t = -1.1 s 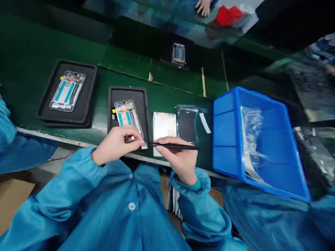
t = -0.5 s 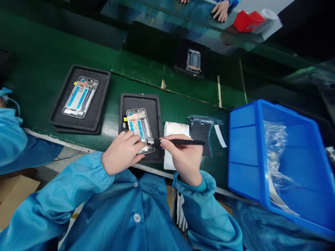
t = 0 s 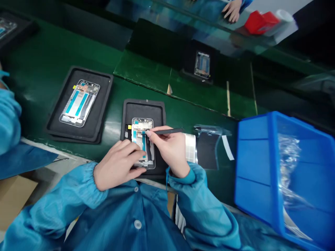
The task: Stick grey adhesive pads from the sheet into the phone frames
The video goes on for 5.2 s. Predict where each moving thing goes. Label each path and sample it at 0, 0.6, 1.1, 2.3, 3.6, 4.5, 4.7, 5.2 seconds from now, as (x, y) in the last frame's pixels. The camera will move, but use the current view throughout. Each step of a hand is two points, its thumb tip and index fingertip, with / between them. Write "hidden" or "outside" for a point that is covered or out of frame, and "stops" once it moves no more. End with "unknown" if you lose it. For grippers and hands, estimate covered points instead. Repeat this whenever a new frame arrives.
black tweezers: (165, 132) (165, 131) (164, 132) (175, 136) (255, 185) (264, 161) (263, 162) (261, 162)
left hand: (142, 164)/(144, 155) (132, 144)/(133, 134) (133, 144)/(133, 135) (137, 147)/(140, 134) (206, 141)/(210, 130) (222, 140)/(218, 138) (225, 142)/(219, 140) (224, 142)/(217, 140)
right hand: (147, 131)/(149, 132) (146, 130)/(149, 131) (146, 131)/(148, 132) (155, 133)/(157, 133) (235, 173)/(238, 171) (248, 154)/(251, 150) (248, 154)/(249, 151) (247, 153)/(247, 150)

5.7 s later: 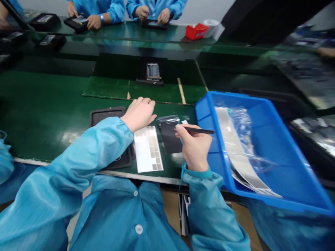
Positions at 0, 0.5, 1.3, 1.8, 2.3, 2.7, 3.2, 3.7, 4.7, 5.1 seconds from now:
black tweezers: (195, 130) (123, 121) (119, 122) (120, 122) (120, 123) (135, 127) (134, 144) (157, 150) (192, 126) (188, 127)
black foam tray with phone frame: (110, 135) (110, 135) (110, 135) (110, 135) (110, 135) (110, 135) (106, 136) (57, 121) stops
left hand: (154, 116)/(152, 105) (98, 133)/(102, 127) (100, 137)/(103, 128) (99, 137)/(103, 128) (101, 137)/(106, 131) (101, 135)/(105, 129) (88, 134)/(89, 130) (46, 113)/(40, 118) (162, 125)/(163, 121) (165, 123)/(165, 122)
right hand: (177, 125)/(180, 126) (109, 124)/(112, 125) (107, 125)/(111, 127) (107, 126)/(111, 126) (108, 126)/(111, 126) (123, 127)/(127, 126) (123, 141)/(126, 139) (145, 148)/(149, 145) (180, 123)/(181, 122) (177, 125)/(178, 123)

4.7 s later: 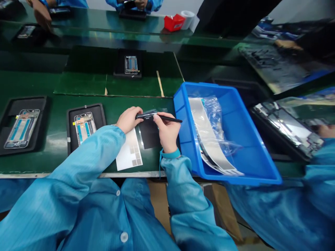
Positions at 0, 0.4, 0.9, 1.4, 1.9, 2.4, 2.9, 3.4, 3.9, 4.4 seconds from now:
black tweezers: (166, 118) (162, 119) (163, 120) (164, 120) (167, 119) (133, 117) (95, 111) stops
left hand: (141, 119)/(142, 115) (143, 117)/(143, 116) (144, 117)/(145, 118) (144, 117)/(146, 118) (142, 116)/(143, 116) (83, 120)/(85, 114) (82, 131)/(82, 120) stops
right hand: (155, 116)/(157, 115) (152, 118)/(154, 116) (152, 118)/(155, 116) (152, 118)/(155, 116) (156, 115)/(159, 115) (120, 119)/(124, 120) (86, 115)/(89, 116) stops

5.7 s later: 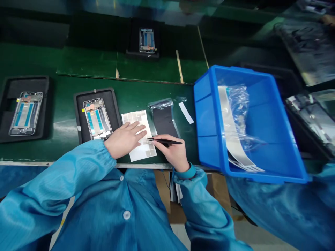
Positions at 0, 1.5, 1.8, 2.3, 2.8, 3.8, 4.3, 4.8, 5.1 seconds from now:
black tweezers: (166, 142) (171, 142) (166, 149) (143, 143) (134, 138) (110, 109) stops
small grey adhesive pad: (150, 139) (147, 144) (139, 150) (121, 147) (114, 144) (96, 114) stops
left hand: (139, 142)/(146, 132) (139, 142)/(147, 132) (136, 147)/(138, 143) (118, 144)/(119, 146) (111, 140)/(112, 143) (91, 130)/(91, 123) (91, 127)/(90, 118) stops
right hand: (153, 140)/(153, 138) (157, 142)/(158, 140) (148, 149)/(151, 147) (127, 145)/(130, 142) (119, 141)/(123, 138) (96, 111)/(102, 113) stops

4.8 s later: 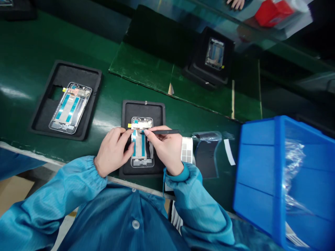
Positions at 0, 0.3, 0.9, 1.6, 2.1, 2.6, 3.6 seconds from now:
black tweezers: (162, 132) (164, 131) (163, 132) (162, 132) (161, 132) (161, 132) (174, 157)
left hand: (131, 142)/(133, 132) (131, 142)/(133, 131) (131, 142)/(133, 131) (131, 142)/(133, 131) (131, 142)/(133, 131) (131, 142)/(133, 131) (133, 143)/(140, 134)
right hand: (145, 130)/(148, 131) (145, 130)/(148, 131) (145, 130)/(148, 131) (145, 130)/(148, 131) (145, 131)/(147, 131) (145, 131)/(147, 131) (157, 153)/(160, 152)

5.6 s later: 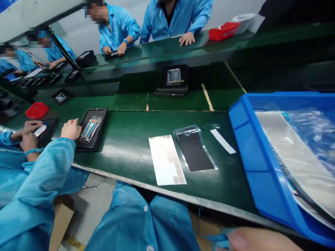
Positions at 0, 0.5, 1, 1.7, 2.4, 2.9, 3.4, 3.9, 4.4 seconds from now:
black tweezers: hidden hidden hidden (220, 178) (216, 175) (208, 174) (198, 169) stops
stack of black foam trays with phone frames: (173, 79) (173, 79) (174, 79) (138, 101) (131, 133) (129, 149) (128, 142) stops
left hand: (84, 126)/(82, 120) (164, 104)/(167, 98) (174, 100)/(177, 96) (117, 109)/(114, 108) (114, 112)/(115, 111) (135, 125)/(137, 120) (169, 171)/(178, 156) (170, 173)/(178, 159) (170, 172)/(178, 159)

